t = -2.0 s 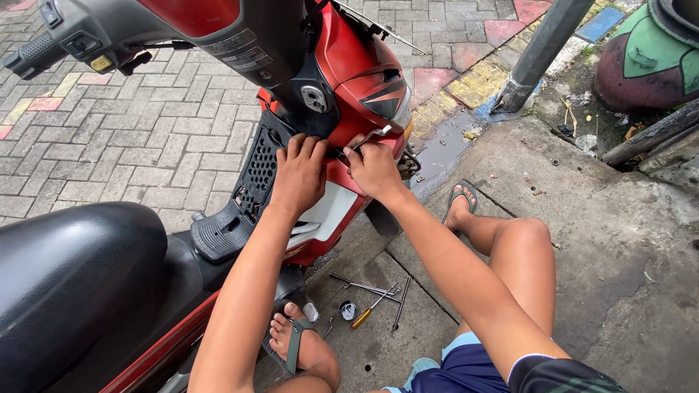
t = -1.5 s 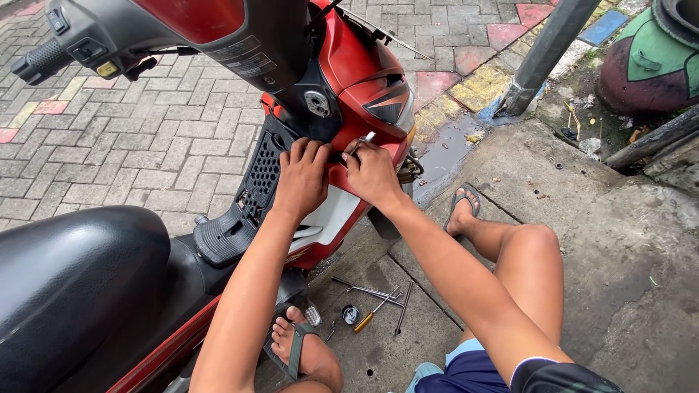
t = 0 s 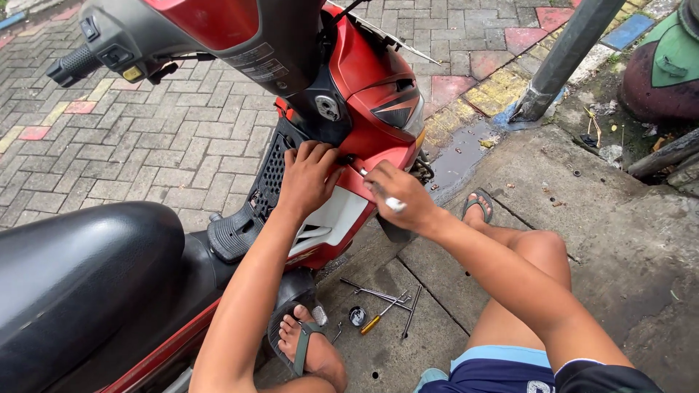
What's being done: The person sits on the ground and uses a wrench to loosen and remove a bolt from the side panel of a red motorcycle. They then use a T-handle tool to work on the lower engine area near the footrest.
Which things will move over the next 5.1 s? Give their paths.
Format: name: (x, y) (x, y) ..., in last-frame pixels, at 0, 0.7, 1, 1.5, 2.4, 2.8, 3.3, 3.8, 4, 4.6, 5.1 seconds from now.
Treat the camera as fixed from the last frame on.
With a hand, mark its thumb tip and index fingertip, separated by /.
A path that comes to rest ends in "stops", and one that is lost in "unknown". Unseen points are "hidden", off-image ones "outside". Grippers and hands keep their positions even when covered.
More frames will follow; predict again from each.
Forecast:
silver ring wrench: (378, 189) (418, 167) (416, 165) (396, 165) (355, 151) (348, 146) (325, 197) (391, 184) (409, 163) (409, 155) (403, 150)
left hand: (341, 167)/(339, 153) (353, 158)/(352, 165) (354, 158)/(353, 163) (341, 162)/(344, 155) (334, 166)/(342, 156) (328, 171)/(344, 154) (328, 172)/(346, 155) (345, 161)/(340, 155) (351, 162)/(348, 158) (353, 157)/(351, 165) (348, 163)/(352, 165)
right hand: (370, 183)/(367, 185) (390, 163)/(383, 169) (387, 163)/(380, 169) (375, 166)/(371, 166) (351, 161)/(354, 163) (349, 156)/(353, 156) (346, 175)/(344, 174) (368, 176)/(366, 175) (381, 161)/(377, 170) (382, 157)/(376, 163) (381, 157)/(376, 162)

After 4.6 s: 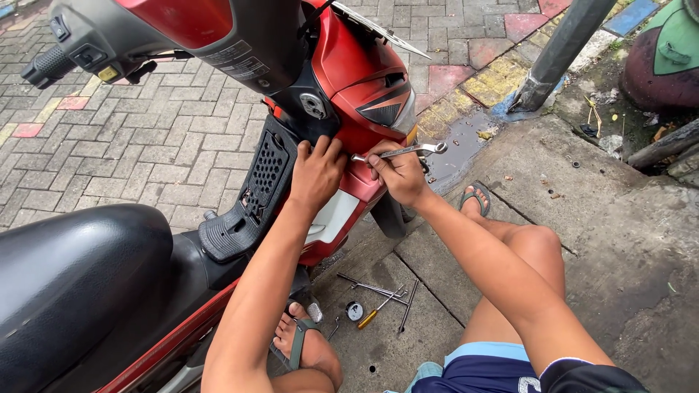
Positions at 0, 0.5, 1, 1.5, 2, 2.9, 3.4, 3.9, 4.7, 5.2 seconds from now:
silver ring wrench: (399, 152) (393, 147) (397, 144) (397, 145) (397, 145) (399, 146) (418, 200) (395, 179) (406, 171) (388, 165)
left hand: (341, 154)/(339, 162) (337, 160)/(341, 162) (340, 152)/(337, 161) (342, 157)/(340, 163) (338, 151)/(338, 159) (340, 150)/(339, 156) (317, 162)/(301, 137) (344, 164)/(347, 161) (338, 153)/(336, 162) (340, 152)/(330, 156)
right hand: (370, 155)/(364, 161) (369, 154)/(364, 160) (369, 152)/(364, 158) (370, 152)/(365, 158) (370, 152)/(365, 158) (372, 150)/(367, 157) (396, 181)/(386, 172) (367, 171)/(361, 170) (374, 165)/(365, 169) (363, 165)/(357, 168)

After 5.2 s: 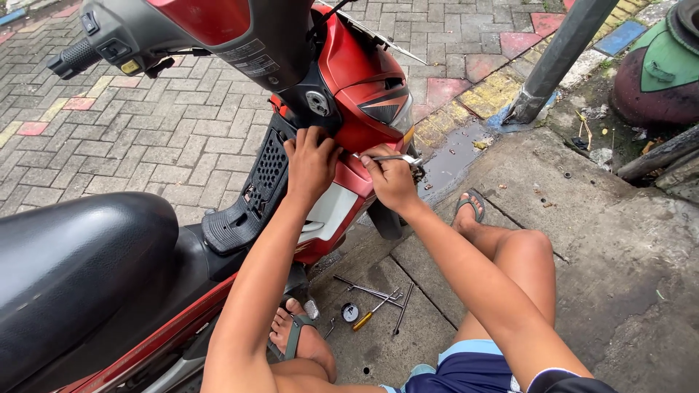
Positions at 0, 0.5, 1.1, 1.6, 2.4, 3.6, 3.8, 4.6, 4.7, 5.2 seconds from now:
silver ring wrench: (387, 158) (360, 147) (317, 193) (390, 195) (396, 181) stops
left hand: (341, 146)/(332, 150) (331, 148)/(333, 147) (310, 160)/(329, 151) (351, 153)/(347, 161) (344, 148)/(344, 152) (347, 155)/(345, 161) (344, 149)/(343, 154) (344, 149)/(340, 156) (348, 153)/(340, 155) (345, 155)/(338, 156)
right hand: (363, 158)/(358, 160) (346, 155)/(348, 159) (333, 174)/(337, 178) (367, 180)/(364, 181) (371, 169)/(365, 173) stops

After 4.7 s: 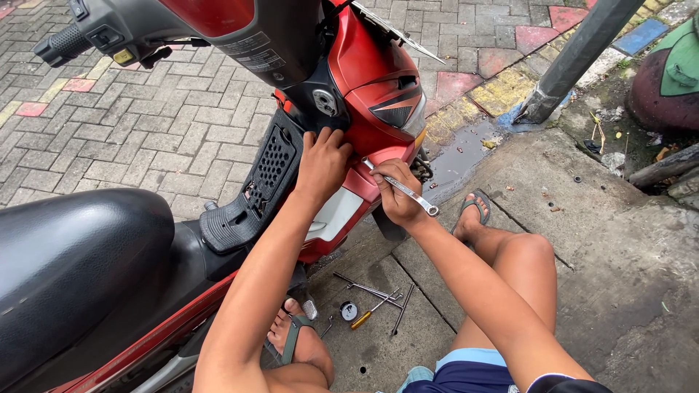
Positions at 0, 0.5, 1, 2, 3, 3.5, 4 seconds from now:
silver ring wrench: (401, 187) (399, 188) (398, 188) (395, 189) (395, 189) (395, 185) (348, 145)
left hand: (353, 153)/(344, 155) (349, 156)/(342, 157) (351, 157)/(348, 163) (344, 160)/(339, 161) (348, 152)/(340, 153) (340, 161)/(334, 155) (338, 156)/(335, 155)
right hand: (376, 172)/(370, 176) (374, 174)/(368, 176) (374, 173)/(368, 176) (370, 173)/(364, 176) (372, 173)/(366, 175) (371, 172)/(365, 174) (361, 162)/(360, 169)

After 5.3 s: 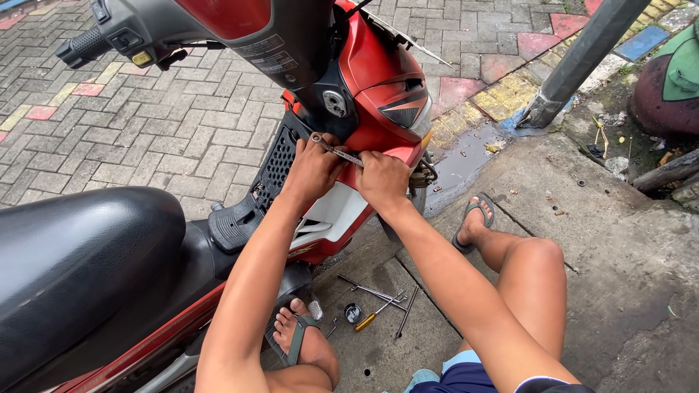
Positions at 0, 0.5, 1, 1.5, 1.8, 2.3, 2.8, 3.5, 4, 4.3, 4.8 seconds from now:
silver ring wrench: (349, 157) (350, 158) (350, 159) (349, 160) (350, 163) (353, 180) (384, 180) (400, 180) (407, 185) (420, 196) (425, 214)
small metal bolt: hidden hidden hidden hidden hidden hidden (367, 164) (372, 170) (387, 180) (401, 193) (404, 202)
left hand: (342, 166)/(346, 153) (342, 164)/(347, 153) (342, 165)/(348, 152) (343, 164)/(347, 152) (342, 165)/(347, 153) (347, 163)/(347, 153) (362, 157)/(366, 150) (373, 174)/(371, 169) (382, 181)/(380, 174) (400, 200)/(405, 195) (404, 210)/(402, 199)
right hand: (361, 166)/(365, 164) (359, 166)/(364, 162) (359, 165)/(365, 162) (359, 167)/(362, 160) (357, 167)/(363, 163) (358, 168)/(365, 170) (378, 174)/(379, 172) (381, 180)/(385, 166) (392, 191)/(393, 184) (403, 200)/(406, 193) (408, 204)/(411, 202)

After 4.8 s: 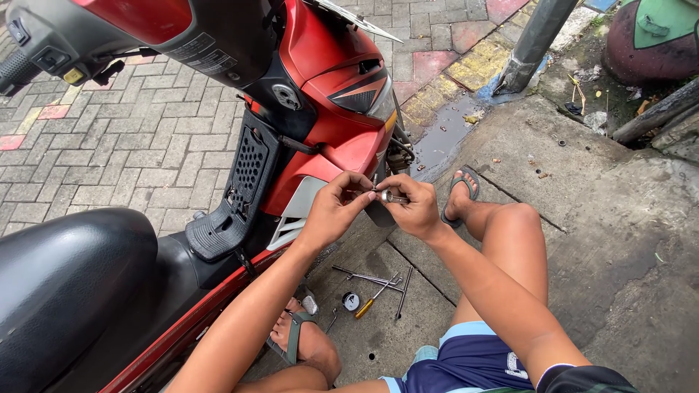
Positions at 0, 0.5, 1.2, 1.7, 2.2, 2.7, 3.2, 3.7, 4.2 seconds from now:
silver ring wrench: (395, 199) (379, 203) (385, 187) (358, 173) (352, 163) (410, 231) (407, 225) (396, 235) (392, 242)
small metal bolt: (374, 190) (337, 190) (328, 189) hidden hidden hidden hidden hidden hidden
left hand: (374, 197)/(372, 187) (336, 185)/(333, 179) (324, 187)/(330, 187) (318, 190)/(322, 184) (302, 175)/(307, 172) (324, 193)/(332, 191) (337, 219)/(338, 215) (349, 245)/(346, 246) (347, 240)/(343, 233)
right hand: (378, 190)/(380, 188) (373, 206)/(373, 193) (393, 190)/(384, 198) (363, 171)/(360, 180) (359, 162)/(357, 174) (413, 230)/(409, 244) (411, 229)/(405, 240) (401, 236)/(394, 249) (395, 243)/(390, 258)

